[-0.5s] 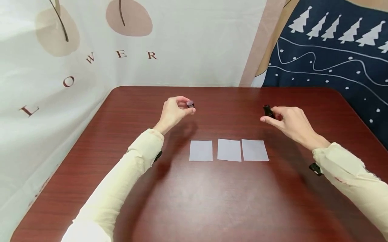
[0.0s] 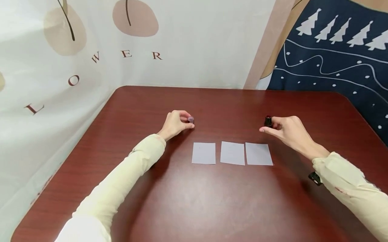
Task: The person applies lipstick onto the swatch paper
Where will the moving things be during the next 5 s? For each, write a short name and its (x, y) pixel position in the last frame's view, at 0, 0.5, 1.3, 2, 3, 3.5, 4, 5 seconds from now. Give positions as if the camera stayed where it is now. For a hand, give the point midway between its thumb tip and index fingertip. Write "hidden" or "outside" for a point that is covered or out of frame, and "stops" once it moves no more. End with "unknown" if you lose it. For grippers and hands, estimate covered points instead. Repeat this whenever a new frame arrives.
black lipstick tube: (268, 122) (266, 124) (268, 103) (242, 109) (231, 111) (230, 113) (224, 121) (212, 134)
right hand: (264, 133) (262, 134) (257, 115) (234, 114) (229, 117) (226, 117) (219, 119) (203, 139)

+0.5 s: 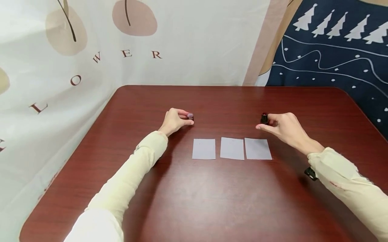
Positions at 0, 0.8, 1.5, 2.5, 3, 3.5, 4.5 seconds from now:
black lipstick tube: (264, 120) (265, 99) (239, 104) (229, 106) (228, 109) (222, 117) (211, 131)
right hand: (260, 129) (255, 110) (232, 110) (227, 112) (224, 113) (217, 115) (203, 135)

